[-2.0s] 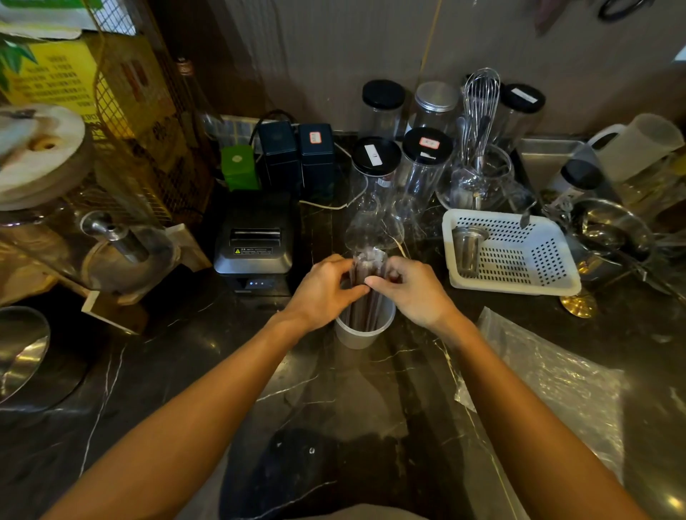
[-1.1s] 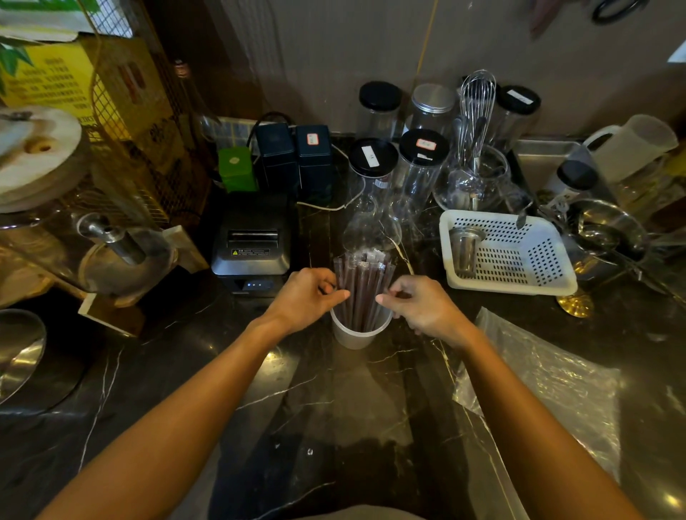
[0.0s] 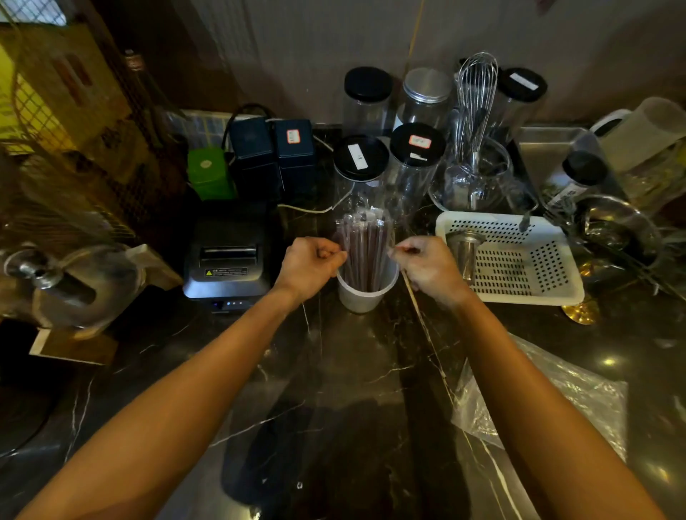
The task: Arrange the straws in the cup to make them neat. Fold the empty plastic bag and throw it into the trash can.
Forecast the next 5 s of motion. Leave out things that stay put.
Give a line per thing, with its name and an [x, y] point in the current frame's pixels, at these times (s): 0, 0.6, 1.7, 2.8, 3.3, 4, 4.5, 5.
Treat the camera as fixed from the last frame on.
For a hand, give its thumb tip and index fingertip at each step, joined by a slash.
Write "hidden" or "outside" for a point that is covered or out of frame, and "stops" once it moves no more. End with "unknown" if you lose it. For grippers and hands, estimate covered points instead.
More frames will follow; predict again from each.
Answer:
clear empty plastic bag: [552, 402] [552, 402] [536, 402] [540, 372] [508, 368] [525, 374] [516, 388] [494, 385]
left hand: [342, 254]/[343, 258] [353, 249]/[334, 232] [497, 394]/[474, 391] [530, 351]/[531, 355] [496, 345]/[495, 345] [500, 351]/[500, 349] [506, 344]/[486, 320] [508, 347]/[513, 347]
right hand: [391, 248]/[388, 256] [406, 249]/[410, 271] [518, 452]/[516, 431] [680, 397]/[638, 403] [608, 416]/[589, 418] [639, 429]/[621, 417] [630, 423]/[634, 409] [600, 422]/[640, 391]

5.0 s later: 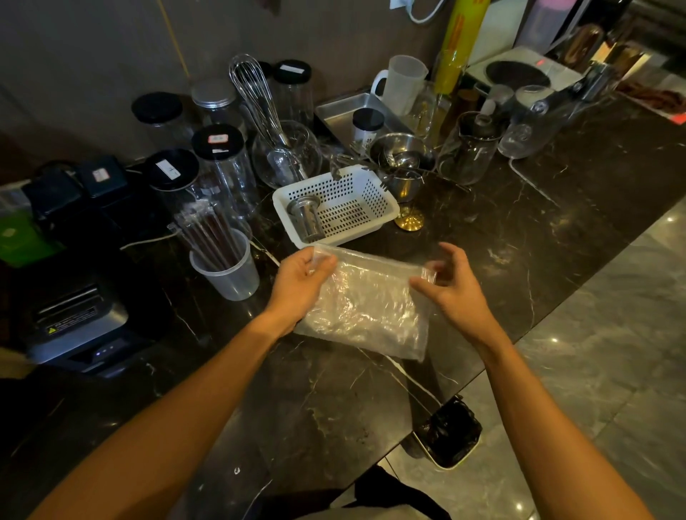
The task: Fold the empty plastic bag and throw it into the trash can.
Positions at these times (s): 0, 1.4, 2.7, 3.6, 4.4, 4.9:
clear empty plastic bag: [367, 302] [358, 292] [353, 338] [476, 359] [559, 410] [481, 424]
left hand: [333, 260]/[339, 258] [336, 289]/[343, 284] [321, 324]/[330, 318] [464, 366]/[445, 338] [543, 412]/[536, 392] [472, 420]/[465, 412]
right hand: [413, 279]/[431, 247] [385, 282]/[380, 288] [391, 309]/[381, 318] [506, 363]/[507, 362] [569, 427]/[568, 425] [497, 439]/[494, 439]

